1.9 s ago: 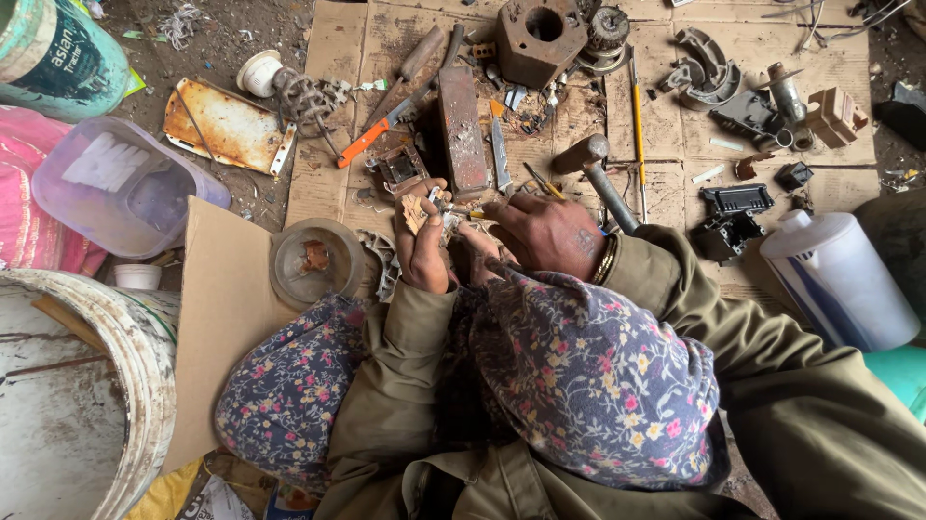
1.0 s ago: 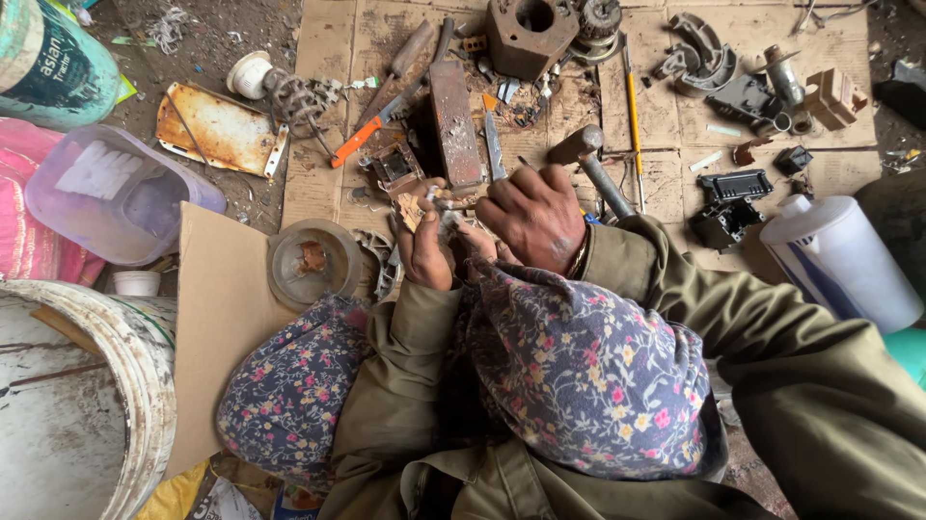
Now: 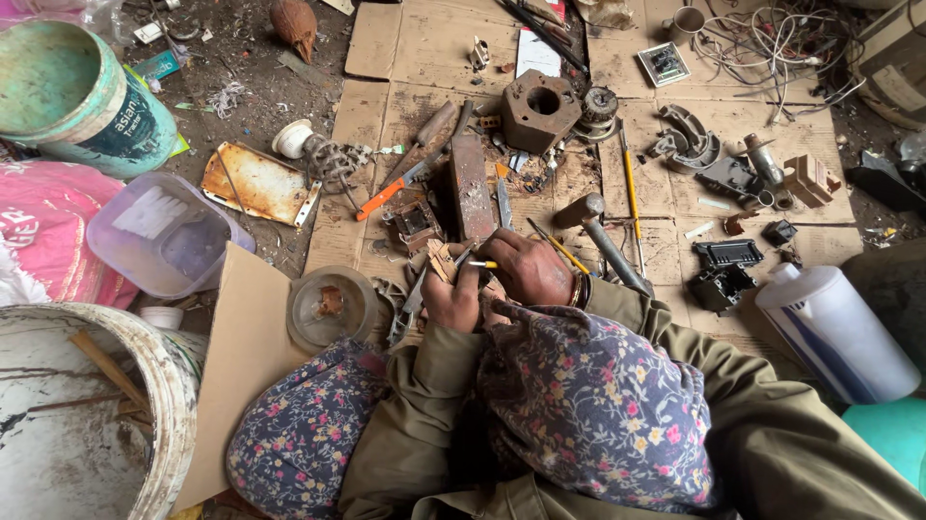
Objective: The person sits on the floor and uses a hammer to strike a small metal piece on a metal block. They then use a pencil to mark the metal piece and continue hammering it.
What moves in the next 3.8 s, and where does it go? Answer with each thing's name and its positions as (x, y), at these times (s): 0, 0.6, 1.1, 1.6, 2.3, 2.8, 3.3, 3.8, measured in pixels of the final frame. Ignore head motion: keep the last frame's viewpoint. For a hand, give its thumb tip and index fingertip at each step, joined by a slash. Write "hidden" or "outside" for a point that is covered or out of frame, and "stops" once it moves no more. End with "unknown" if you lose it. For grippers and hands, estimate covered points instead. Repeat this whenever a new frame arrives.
small yellow-handled screwdriver: (488, 264) (491, 262) (494, 259) (497, 254) (498, 255) (452, 280) (521, 270) (521, 249)
broken brown board with white switches: (446, 261) (448, 260) (448, 259) (447, 261) (449, 265) (396, 283) (444, 257) (458, 267)
left hand: (471, 260)/(469, 249) (465, 259)/(467, 247) (467, 260)/(471, 257) (462, 256)/(468, 246) (464, 265)/(463, 254) (416, 278)/(430, 264) (450, 253)/(462, 245) (477, 263)/(473, 253)
right hand: (489, 268)/(483, 253) (493, 268)/(485, 254) (491, 267)/(486, 253) (488, 266)/(488, 255) (483, 269)/(487, 261) (451, 296)/(449, 273) (507, 269)/(509, 261) (486, 272)/(493, 262)

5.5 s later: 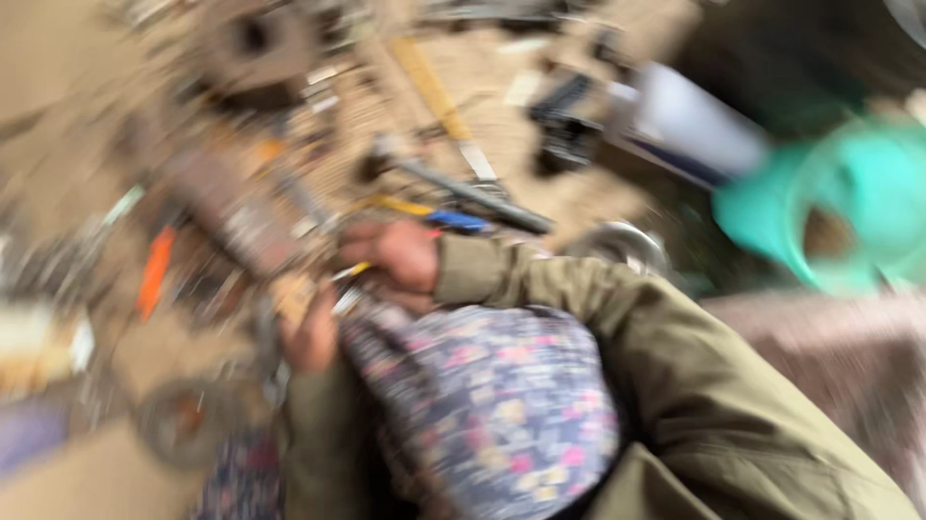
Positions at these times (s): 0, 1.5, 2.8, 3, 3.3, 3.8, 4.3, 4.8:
small yellow-handled screwdriver: (357, 269) (276, 289) (255, 315) (250, 327) (256, 323) (248, 325) (240, 331) (251, 321)
broken brown board with white switches: (302, 298) (230, 311) (231, 327) (240, 327) (233, 332) (235, 328) (231, 330) (227, 331)
left hand: (332, 292)/(331, 273) (197, 319)/(235, 278) (203, 347)/(231, 298) (198, 353)/(235, 298) (193, 359)/(228, 302) (196, 352)/(221, 301) (197, 352)/(223, 303) (191, 353)/(216, 304)
right hand: (381, 273)/(345, 256) (298, 291)/(291, 286) (296, 318)/(269, 307) (289, 334)/(254, 316) (270, 337)/(288, 306) (271, 344)/(259, 313) (257, 346)/(260, 320) (266, 336)/(279, 304)

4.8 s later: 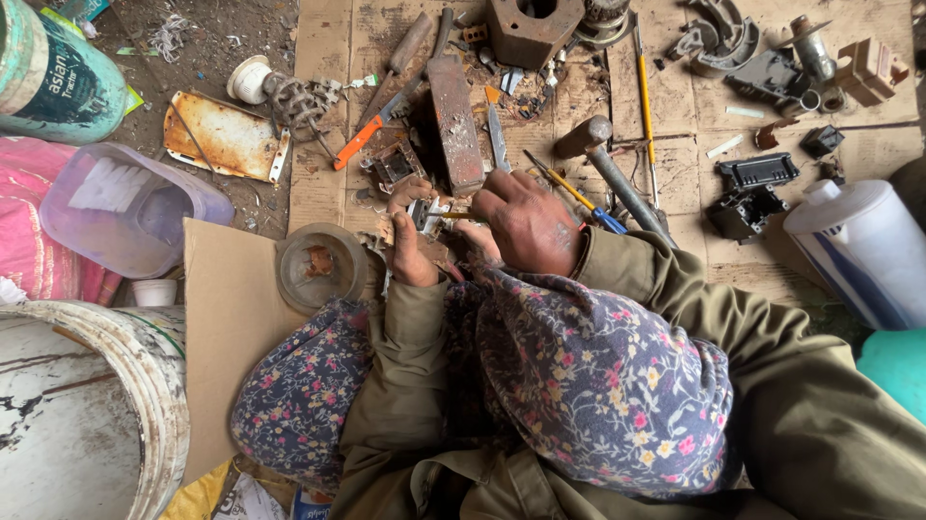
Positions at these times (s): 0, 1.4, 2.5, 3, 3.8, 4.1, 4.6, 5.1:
small yellow-handled screwdriver: (459, 215) (524, 181) (520, 195) (494, 203) (493, 200) (493, 201) (500, 201) (504, 193)
broken brown board with white switches: (421, 217) (484, 173) (453, 199) stops
left hand: (392, 217)/(421, 193) (490, 194)/(488, 144) (408, 185)/(442, 169) (436, 201)/(444, 173) (444, 199)/(443, 171) (443, 198)/(444, 172) (453, 200)/(456, 175) (458, 203)/(462, 181)
right hand: (464, 233)/(484, 214) (505, 199)/(508, 185) (514, 201)/(509, 203) (511, 216)/(491, 197) (512, 224)/(492, 199) (512, 221)/(493, 199) (514, 218)/(493, 197) (515, 217)/(514, 186)

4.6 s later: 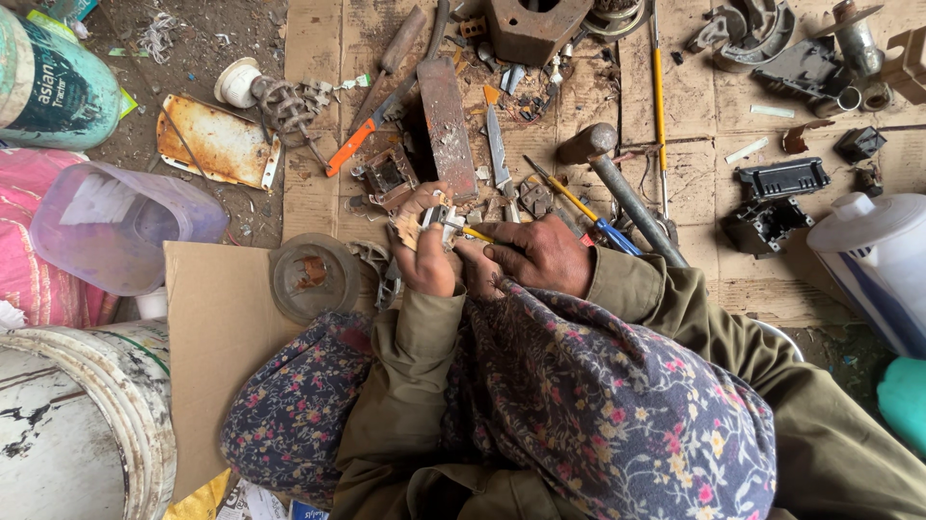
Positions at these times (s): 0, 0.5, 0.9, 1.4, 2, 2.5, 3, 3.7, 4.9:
small yellow-handled screwdriver: (479, 234) (483, 226) (482, 226) (490, 218) (502, 223) (497, 224) (486, 237) (427, 240) (473, 214)
broken brown board with white switches: (433, 224) (430, 229) (430, 230) (444, 229) (451, 232) (461, 236) (450, 233) (374, 273) (420, 251)
left hand: (433, 227)/(436, 201) (437, 232)/(441, 210) (441, 238)/(443, 209) (457, 250)/(455, 202) (460, 255)/(461, 200) (471, 261)/(467, 200) (459, 253)/(463, 199) (322, 279)/(381, 202) (386, 214)/(414, 204)
right hand: (493, 253)/(472, 230) (495, 252)/(494, 218) (507, 239)/(499, 224) (468, 237)/(470, 229) (481, 244)/(481, 229) (480, 241)/(484, 227) (475, 253)/(479, 224) (416, 252)/(409, 229) (447, 236)/(451, 205)

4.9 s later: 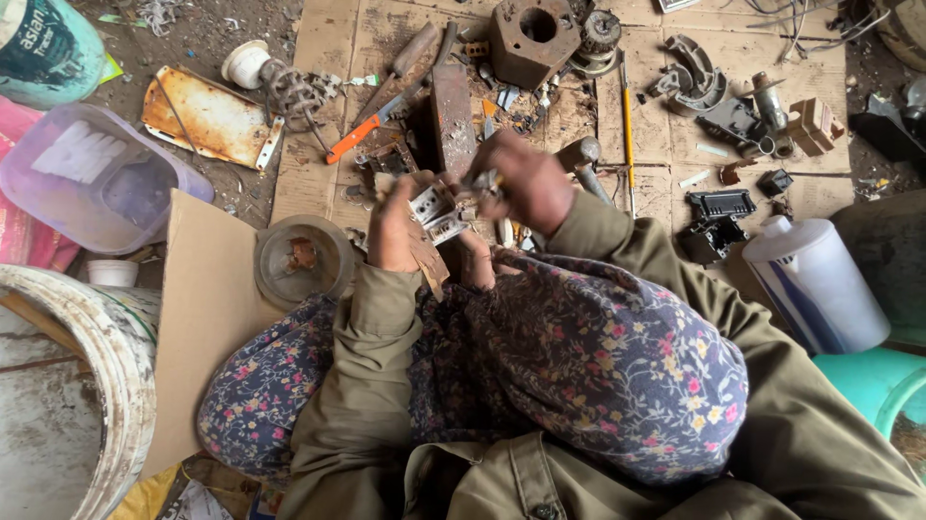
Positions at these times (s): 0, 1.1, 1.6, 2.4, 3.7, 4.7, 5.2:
small yellow-handled screwdriver: (495, 181) (502, 187) (469, 208) (467, 225) (457, 217) (444, 200) (428, 205)
broken brown board with white switches: (433, 221) (408, 202) (408, 202) (403, 208) (414, 206) (376, 196) (365, 202)
left hand: (405, 181)/(430, 176) (368, 186)/(391, 166) (402, 202)/(397, 172) (365, 195)/(373, 184) (420, 212)/(431, 198) (376, 206)/(384, 186) (369, 214)/(378, 195)
right hand: (469, 199)/(474, 172) (509, 185)/(493, 193) (493, 218)/(491, 235) (484, 236)/(478, 234) (489, 236)/(466, 210) (465, 203)/(479, 215) (468, 212)/(451, 182)

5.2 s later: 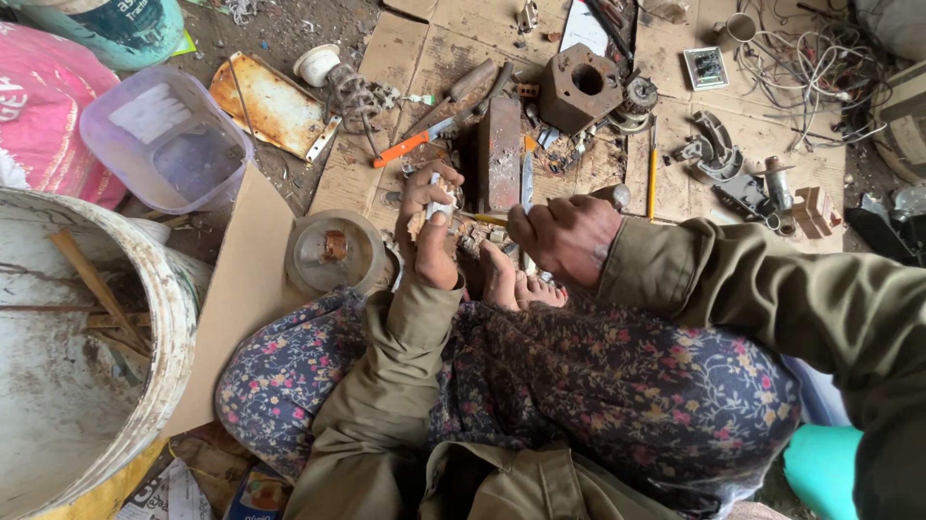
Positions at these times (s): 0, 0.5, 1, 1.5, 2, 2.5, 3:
small yellow-handled screwdriver: (491, 220) (492, 225) (495, 224) (488, 224) (499, 239) (492, 242) (513, 225)
broken brown board with white switches: (435, 207) (445, 212) (441, 217) (441, 218) (448, 228) (439, 215) (488, 193)
left hand: (439, 217)/(447, 202) (451, 224)/(457, 212) (451, 224)/(454, 209) (445, 232)/(446, 223) (451, 242)/(450, 225) (394, 206)/(406, 198) (472, 181)/(440, 156)
right hand: (527, 232)/(516, 202) (507, 235)/(515, 236) (510, 234)/(524, 218) (502, 236)/(523, 227) (518, 227)/(526, 257) (508, 228)/(507, 256) (536, 234)/(523, 240)

